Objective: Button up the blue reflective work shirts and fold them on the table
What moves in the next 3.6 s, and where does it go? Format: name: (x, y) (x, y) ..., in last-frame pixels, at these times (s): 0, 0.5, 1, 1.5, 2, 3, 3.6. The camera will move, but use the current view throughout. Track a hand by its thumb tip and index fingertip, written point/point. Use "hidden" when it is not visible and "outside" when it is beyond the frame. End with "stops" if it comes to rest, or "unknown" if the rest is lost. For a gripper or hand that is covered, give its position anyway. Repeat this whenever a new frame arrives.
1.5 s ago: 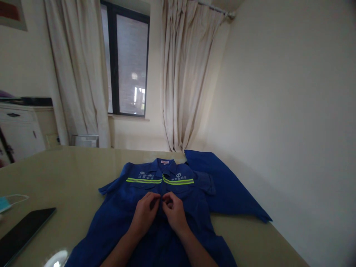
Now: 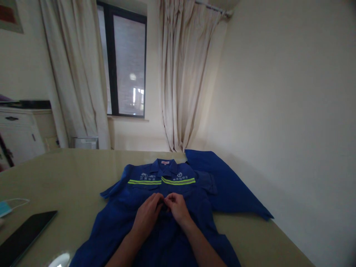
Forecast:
blue work shirt with reflective stripes: (160, 217) (159, 217) (160, 233) (165, 228) (163, 229) stops
left hand: (160, 203)/(165, 202) (149, 202)/(152, 190) (148, 243)/(152, 218) (160, 201)/(162, 198) (161, 198)/(165, 200) (162, 195)/(164, 195) (159, 198)/(164, 193)
right hand: (162, 197)/(164, 202) (165, 207)/(168, 195) (162, 201)/(167, 195) (174, 194)/(170, 196) (167, 199)/(165, 199) (165, 198)/(163, 197) (165, 196)/(164, 197)

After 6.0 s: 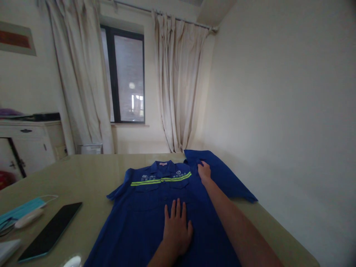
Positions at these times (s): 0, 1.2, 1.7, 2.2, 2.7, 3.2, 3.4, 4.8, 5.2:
blue work shirt with reflective stripes: (161, 215) (161, 209) (163, 210) (165, 209) (163, 204) (160, 204) (158, 201) (164, 207) (166, 207)
left hand: (189, 219)/(184, 202) (124, 173)/(124, 175) (146, 195)/(143, 184) (167, 193)/(168, 181) (179, 194)/(179, 185) stops
right hand: (196, 163)/(196, 162) (184, 187)/(185, 184) (184, 188)/(185, 184) (183, 189)/(184, 183) (172, 174)/(175, 169) (178, 158)/(181, 162) (179, 165)/(181, 160) unknown

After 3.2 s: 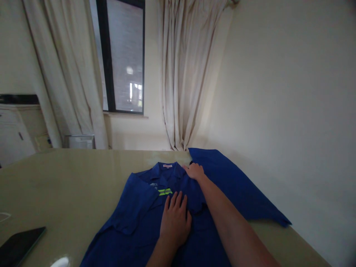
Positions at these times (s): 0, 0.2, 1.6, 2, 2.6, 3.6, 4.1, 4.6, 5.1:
blue work shirt with reflective stripes: (161, 221) (159, 220) (167, 227) (171, 235) (182, 255) (166, 255) (163, 249) (243, 199) (231, 188)
right hand: (185, 160)/(188, 165) (187, 171)/(188, 164) unknown

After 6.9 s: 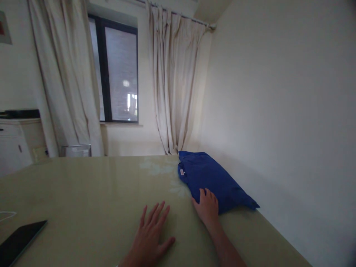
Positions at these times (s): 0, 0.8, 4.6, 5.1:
blue work shirt with reflective stripes: (212, 182) (214, 184) (146, 227) (151, 231)
right hand: (195, 198)/(199, 191) (203, 191)/(200, 192) (198, 166)/(198, 164) (173, 230)/(176, 228)

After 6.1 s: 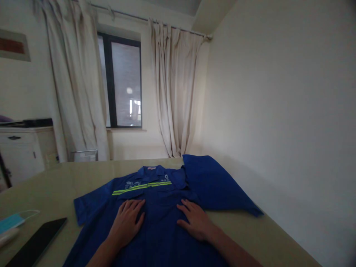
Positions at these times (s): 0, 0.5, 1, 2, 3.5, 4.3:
blue work shirt with reflective stripes: (153, 217) (152, 210) (151, 208) (151, 202) (151, 204) (150, 212)
left hand: (143, 212)/(144, 201) (150, 202)/(149, 191) (153, 214)/(153, 204) (149, 213)/(152, 213) (159, 209)/(153, 216) (156, 209)/(152, 211)
right hand: (175, 221)/(176, 206) (148, 222)/(154, 203) (155, 197)/(159, 187) (155, 244)/(155, 225) (159, 223)/(160, 219) (158, 221)/(155, 222)

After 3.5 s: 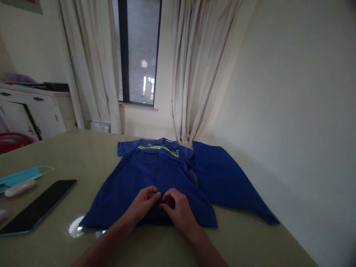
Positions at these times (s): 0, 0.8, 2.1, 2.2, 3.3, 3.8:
blue work shirt with reflective stripes: (156, 184) (153, 191) (156, 194) (156, 194) (155, 195) (154, 196)
left hand: (163, 192)/(156, 196) (160, 191)/(156, 190) (165, 210)/(163, 216) (161, 193)/(158, 202) (159, 184)/(161, 187) (153, 188)/(158, 187)
right hand: (161, 205)/(163, 202) (161, 201)/(158, 201) (164, 194)/(161, 188) (162, 197)/(157, 193) (162, 188)/(160, 192) (160, 190)/(158, 185)

